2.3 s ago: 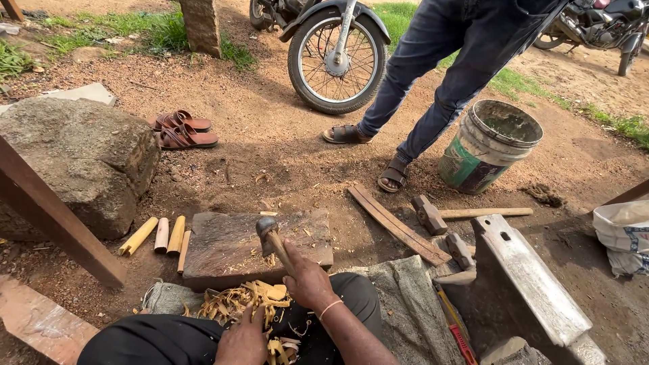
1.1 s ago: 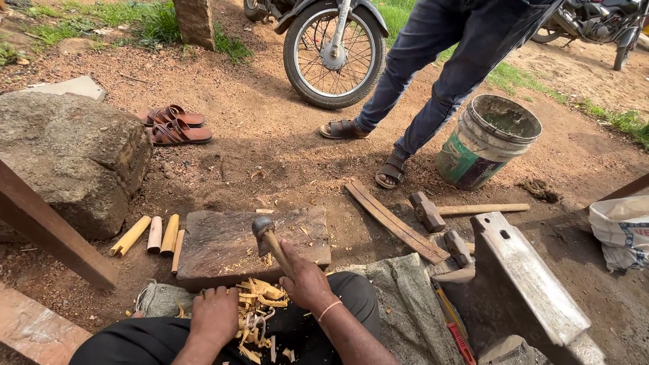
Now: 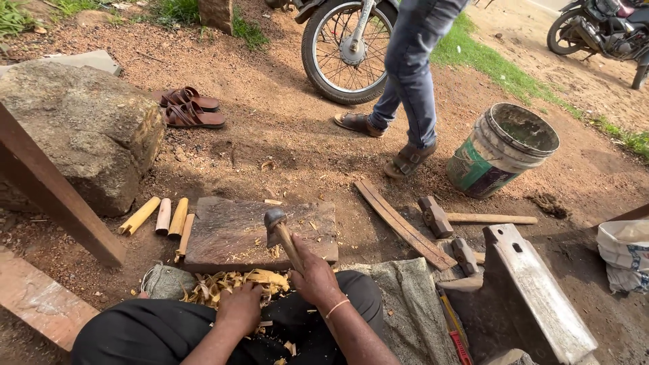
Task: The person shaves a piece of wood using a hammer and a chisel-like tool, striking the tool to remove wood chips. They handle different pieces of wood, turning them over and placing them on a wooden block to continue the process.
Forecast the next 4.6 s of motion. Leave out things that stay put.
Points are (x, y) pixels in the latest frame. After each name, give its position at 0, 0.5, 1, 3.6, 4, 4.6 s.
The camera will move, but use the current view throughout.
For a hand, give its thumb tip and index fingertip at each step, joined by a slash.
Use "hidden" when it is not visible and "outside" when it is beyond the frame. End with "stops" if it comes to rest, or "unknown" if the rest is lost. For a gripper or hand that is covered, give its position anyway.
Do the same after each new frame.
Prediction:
adze with wooden handle: (286, 241) (286, 241) (289, 242) (296, 244) (313, 228) (332, 231)
left hand: (255, 307)/(261, 292) (239, 299)/(237, 275) (154, 302)/(131, 295) unknown
right hand: (292, 275)/(296, 232) (290, 273)/(295, 232) (291, 273)/(297, 230) (299, 274)/(305, 231) (314, 256)/(322, 216) (334, 261)/(345, 220)

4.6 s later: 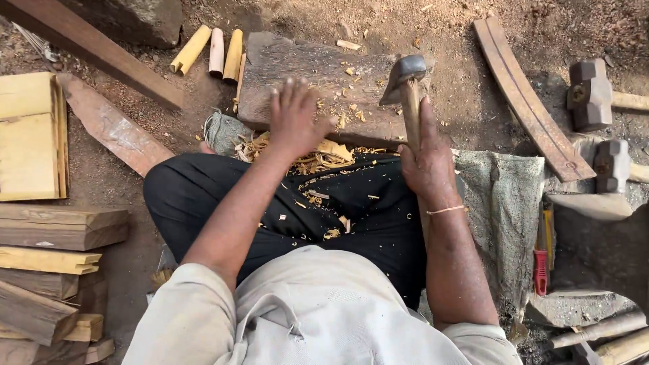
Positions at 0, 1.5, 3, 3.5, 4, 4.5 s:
adze with wooden handle: (411, 112) (372, 123) (363, 116) (366, 118) (360, 128) (382, 110)
left hand: (334, 120)/(316, 87) (170, 224)/(150, 205) unknown
right hand: (405, 150)/(433, 98) (372, 152)/(379, 97) (360, 146)/(368, 93) (362, 150)/(374, 95) (360, 162)/(367, 109) (380, 137)/(389, 96)

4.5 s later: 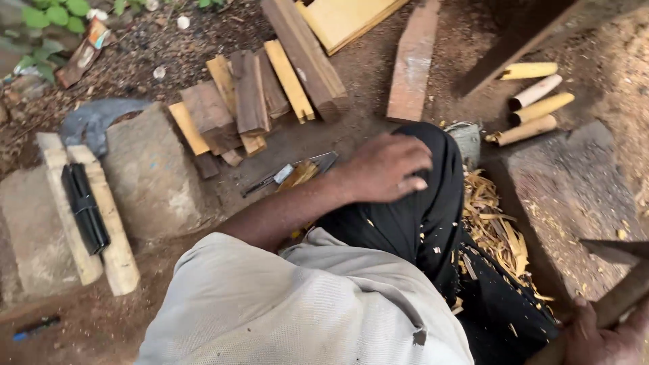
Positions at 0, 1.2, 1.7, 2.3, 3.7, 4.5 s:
adze with wooden handle: (621, 294) (606, 298) (603, 290) (629, 289) outside (643, 298)
short dark brown wood block: (249, 91) (261, 79) (608, 104) (600, 168) (632, 202) (632, 202)
left hand: (421, 187)/(422, 166) (263, 99)/(232, 55) (534, 134)/(581, 73) (572, 187)/(611, 149) outside (513, 182)/(536, 132)
right hand: (582, 301)/(648, 299) (563, 301)/(642, 295) (560, 297)/(637, 288) (580, 294)/outside (598, 305)/outside (584, 307)/outside

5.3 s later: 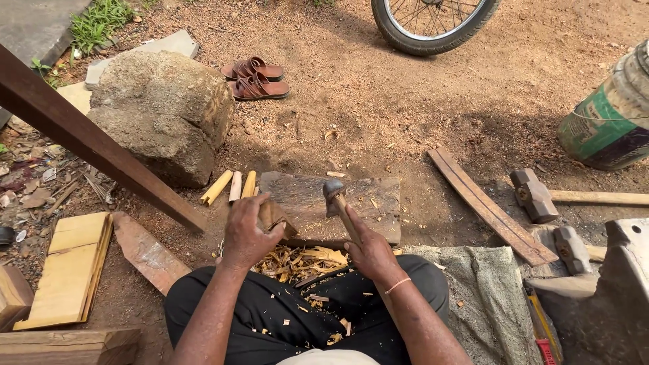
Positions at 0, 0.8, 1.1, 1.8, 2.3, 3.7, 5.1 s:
adze with wooden handle: (344, 215) (353, 218) (352, 222) (349, 221) (339, 221) (314, 215) (335, 225)
short dark brown wood block: (274, 217) (271, 200) (278, 201) (263, 185) (268, 195) (275, 205) (276, 207)
left hand: (279, 224)/(265, 193) (281, 199)/(261, 174) (298, 208)/(278, 182) (245, 183)/(269, 175) (262, 192)/(260, 180) (277, 206)/(266, 191) (277, 208)/(266, 194)
right hand: (345, 246)/(349, 205) (349, 247)/(353, 205) (350, 250)/(356, 207) (344, 247)/(352, 205) (337, 248)/(343, 205) (321, 274)/(330, 251) (344, 272)/(341, 230)

